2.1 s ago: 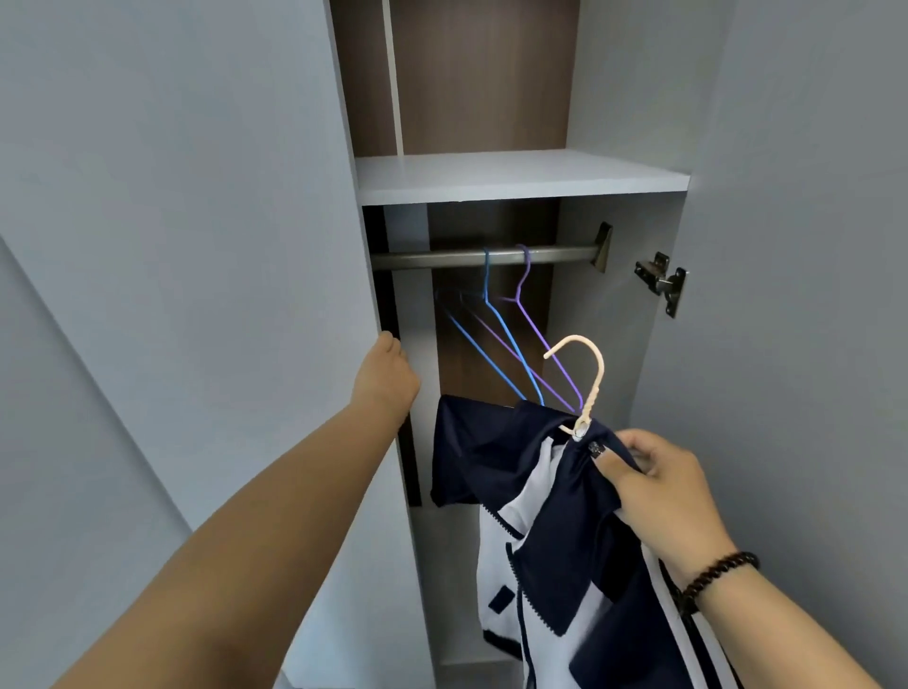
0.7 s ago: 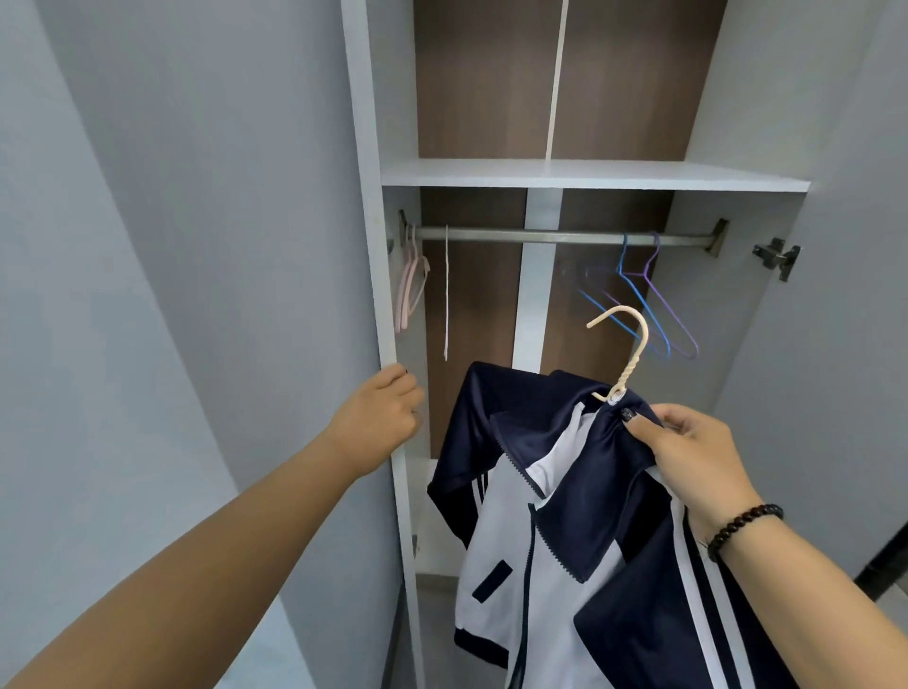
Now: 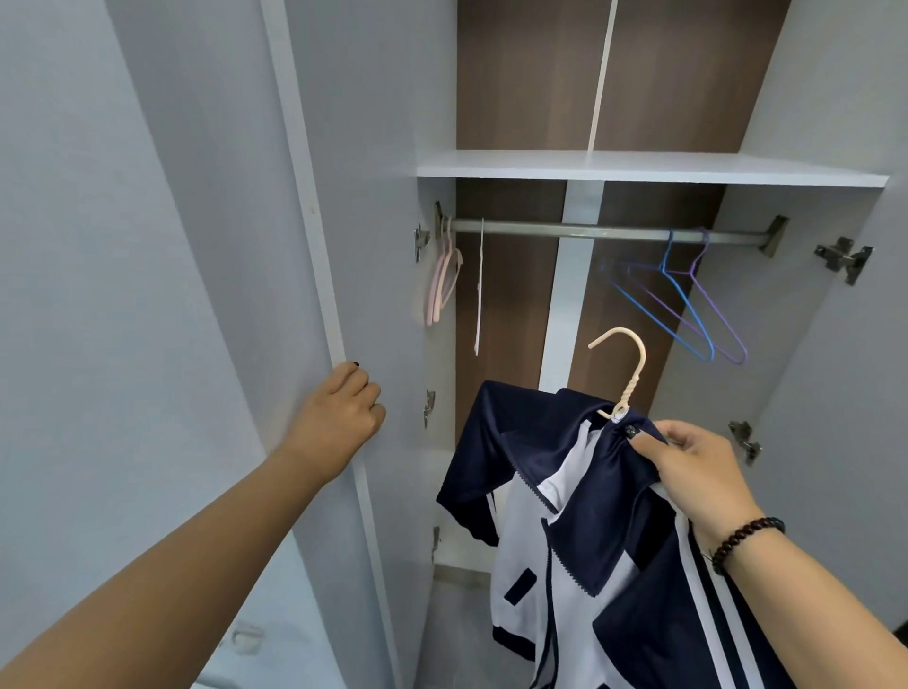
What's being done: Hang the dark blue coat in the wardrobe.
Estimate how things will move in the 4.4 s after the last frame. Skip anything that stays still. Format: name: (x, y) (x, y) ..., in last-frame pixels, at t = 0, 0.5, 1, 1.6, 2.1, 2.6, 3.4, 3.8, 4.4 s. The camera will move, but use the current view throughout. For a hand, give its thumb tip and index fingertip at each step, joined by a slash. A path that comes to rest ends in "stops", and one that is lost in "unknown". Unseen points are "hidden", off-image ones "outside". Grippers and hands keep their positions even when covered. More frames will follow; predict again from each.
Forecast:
navy and white jacket on a peach hanger: (589, 547) (630, 523) (696, 455) (625, 364) (593, 312) (597, 311) (609, 323) (615, 327) (603, 326)
light grey wardrobe door: (369, 341) (385, 355) stops
left hand: (328, 412)/(339, 424) (514, 422)/(508, 398) (672, 373)/(670, 357) (593, 347)/(553, 324) (567, 287)/(570, 286) (573, 306)/(573, 299) (583, 329)/(589, 303) (589, 329)/(597, 324) (591, 301)/(588, 307)
right hand: (636, 443)/(626, 446) (658, 430)/(652, 433) (705, 368)/(714, 383) (649, 295)/(641, 286) (621, 254)/(616, 249) (616, 251)/(612, 246) (622, 277)/(621, 282) (629, 280)/(635, 293) (570, 343)/(586, 356)

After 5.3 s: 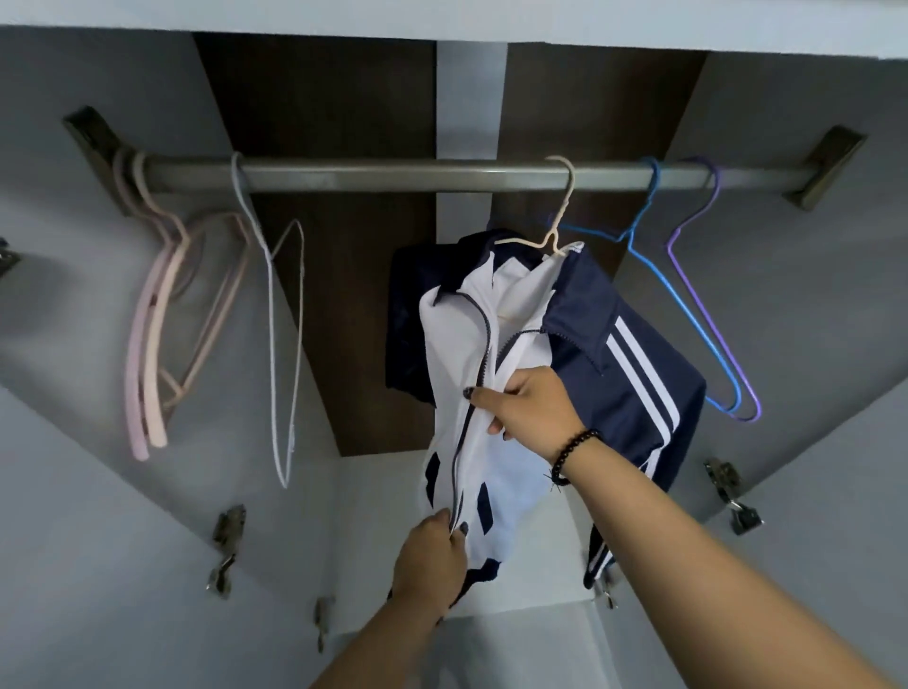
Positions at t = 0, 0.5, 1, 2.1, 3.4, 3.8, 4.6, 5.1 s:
navy and white jacket on a peach hanger: (525, 391) (547, 432) (585, 455) (551, 453) (561, 455) (558, 460) (563, 472) (559, 471)
left hand: (461, 521)/(458, 530) (497, 526)/(500, 520) (555, 533)/(564, 522) (496, 660)/outside (521, 647)/(534, 649) (511, 646)/(526, 664) (469, 651)/(483, 642) (455, 614)/(464, 609)
right hand: (470, 393)/(506, 412) (575, 558)/(569, 553) (559, 648)/(583, 642) (536, 589)/(544, 606) (563, 624)/(506, 644) (541, 645)/(529, 638) outside outside

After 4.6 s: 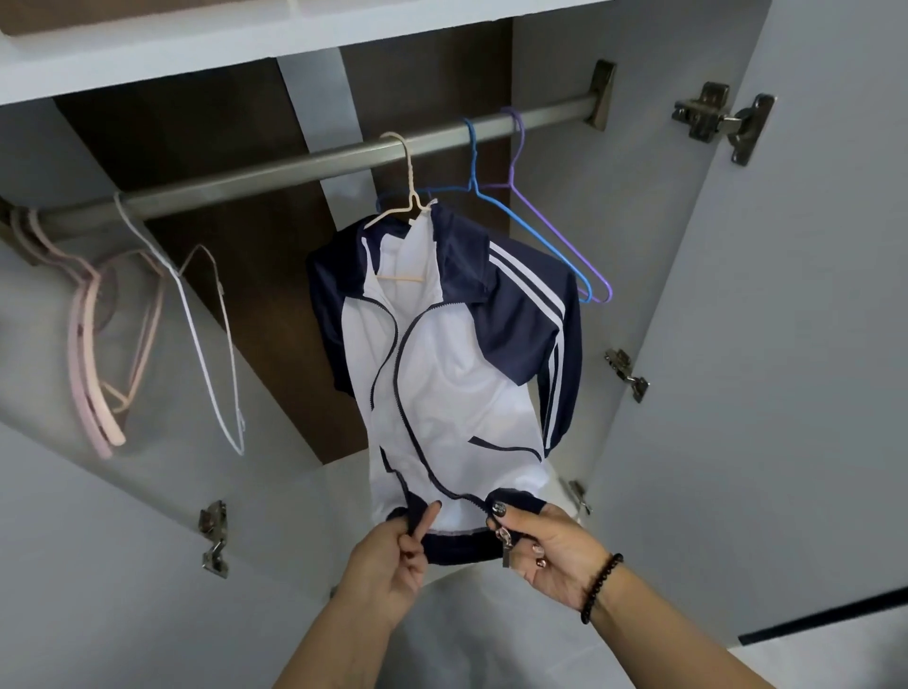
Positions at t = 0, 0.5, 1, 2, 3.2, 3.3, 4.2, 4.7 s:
navy and white jacket on a peach hanger: (447, 369) (442, 369) (444, 363) (441, 369) (436, 373) (437, 372) (412, 379) (395, 382)
left hand: (412, 525)/(421, 514) (391, 498)/(398, 492) (445, 472)/(434, 463) (456, 482)/(438, 482) (444, 500)/(432, 485) (442, 499)/(433, 485) (388, 502)/(382, 491) (364, 523)/(357, 517)
right hand: (487, 515)/(491, 518) (487, 515)/(488, 522) (469, 500)/(465, 490) (477, 497)/(464, 487) (474, 513)/(486, 528) (466, 517)/(488, 526) (412, 533)/(414, 525) (415, 514)/(405, 528)

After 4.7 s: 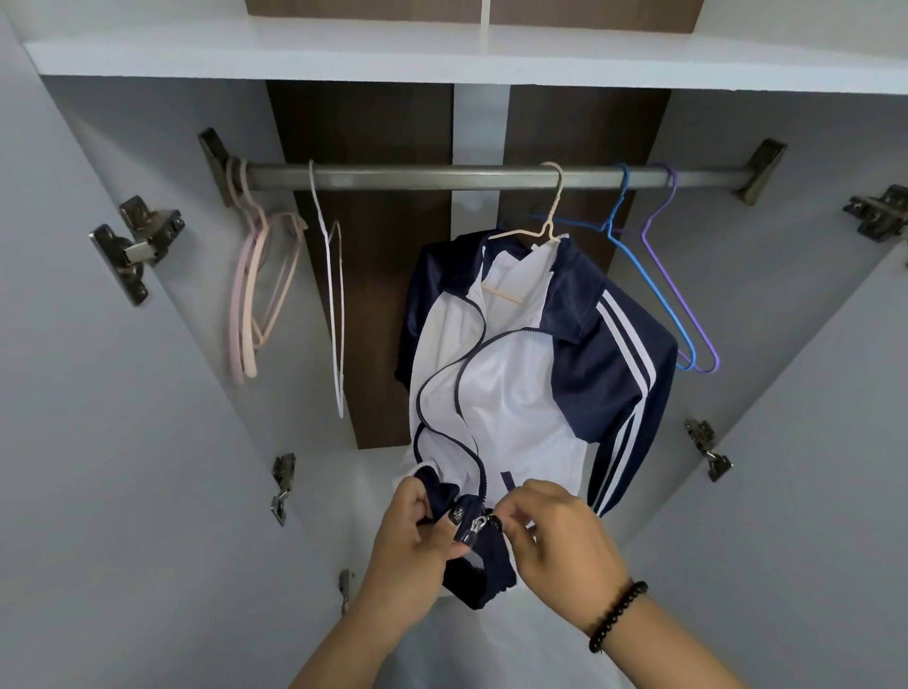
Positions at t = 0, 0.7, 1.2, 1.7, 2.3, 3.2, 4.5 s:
navy and white jacket on a peach hanger: (518, 391) (517, 388) (516, 391) (510, 393) (508, 396) (533, 404) (567, 362)
left hand: (457, 514)/(453, 507) (407, 518)/(382, 507) (453, 515)/(439, 522) (416, 556)/(400, 566) (439, 515)/(440, 527) (470, 522)/(468, 537) (522, 439)/(522, 435)
right hand: (511, 521)/(501, 531) (479, 503)/(467, 511) (464, 477)/(451, 484) (492, 459)/(479, 463) (457, 467)/(448, 476) (525, 437)/(516, 447) (536, 390)/(530, 399)

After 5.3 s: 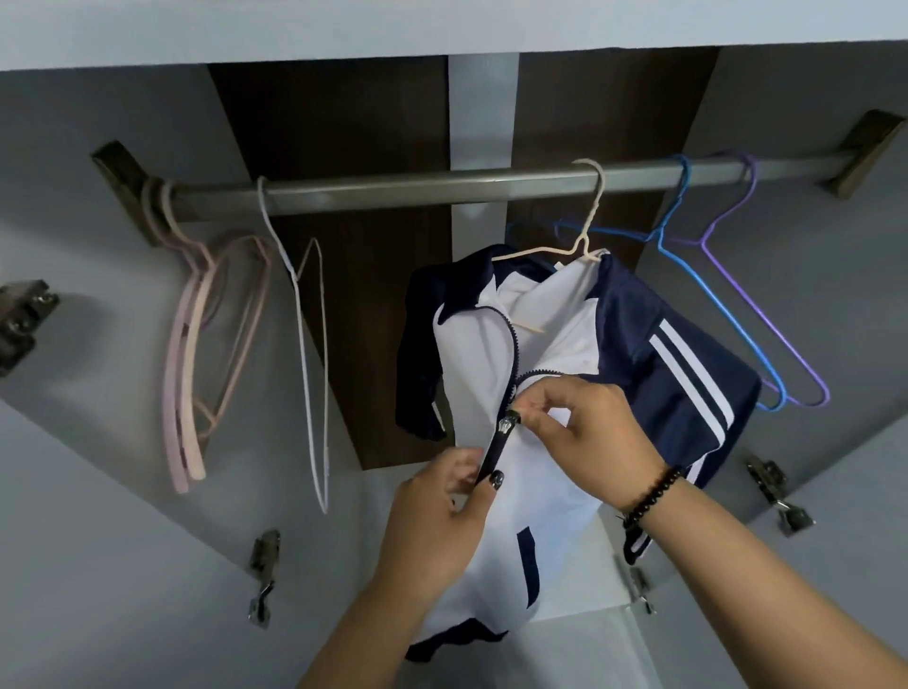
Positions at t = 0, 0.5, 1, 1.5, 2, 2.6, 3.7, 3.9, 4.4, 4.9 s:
navy and white jacket on a peach hanger: (546, 412) (564, 395) (571, 413) (560, 358) (570, 341) (604, 393) (583, 400) (586, 399) (581, 408) (558, 424)
left hand: (495, 474)/(495, 464) (516, 454)/(504, 470) (520, 410)/(540, 420) (550, 375)/(544, 368) (571, 238)/(574, 245) (583, 232)/(585, 249) (587, 266)/(583, 232) (600, 283)/(576, 210) (604, 323)/(571, 273) (545, 371)/(550, 345)
right hand: (524, 411)/(515, 417) (579, 366)/(572, 371) (570, 383)/(565, 391) (612, 359)/(601, 358) (614, 283)/(614, 286) (690, 335)/(682, 335) (645, 460)/(654, 488) (641, 486)/(654, 507) (657, 324)/(655, 300) (578, 291)/(561, 282)

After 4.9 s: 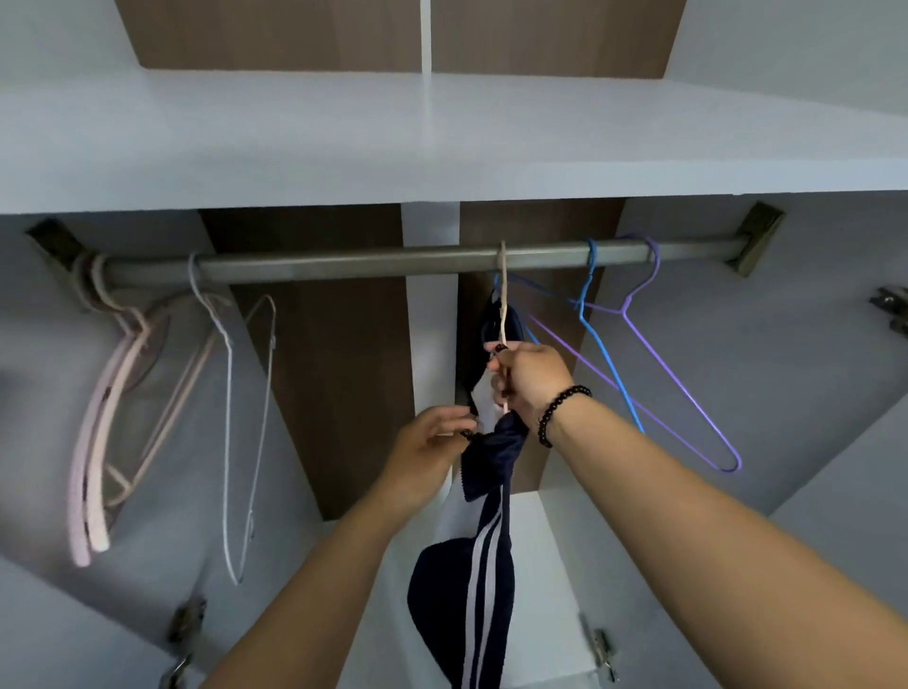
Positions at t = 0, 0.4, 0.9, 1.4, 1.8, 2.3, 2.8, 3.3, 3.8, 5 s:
navy and white jacket on a peach hanger: (480, 490) (543, 493) (647, 581) (709, 608) (677, 586) (665, 524) (640, 462) (662, 475) (642, 472) (642, 472)
blue and purple wire hangers: (617, 352) (617, 352) (626, 335) (584, 338) (516, 333) (530, 359) (561, 341) (575, 354) (608, 393) (594, 459)
left hand: (467, 436)/(473, 410) (488, 392)/(512, 382) (637, 329)/(587, 307) (588, 348)/(603, 365) (520, 345)/(526, 363) (522, 360)/(517, 371) (548, 417)/(534, 396) (603, 461)/(569, 421) (612, 525)/(591, 495) unknown
right hand: (501, 358)/(486, 349) (573, 358)/(546, 348) (753, 501)/(721, 507) (826, 516)/(809, 535) (807, 467)/(789, 489) (775, 376)/(756, 393) (713, 331)/(710, 325) (736, 342)/(721, 331) (716, 487)/(709, 452) unknown

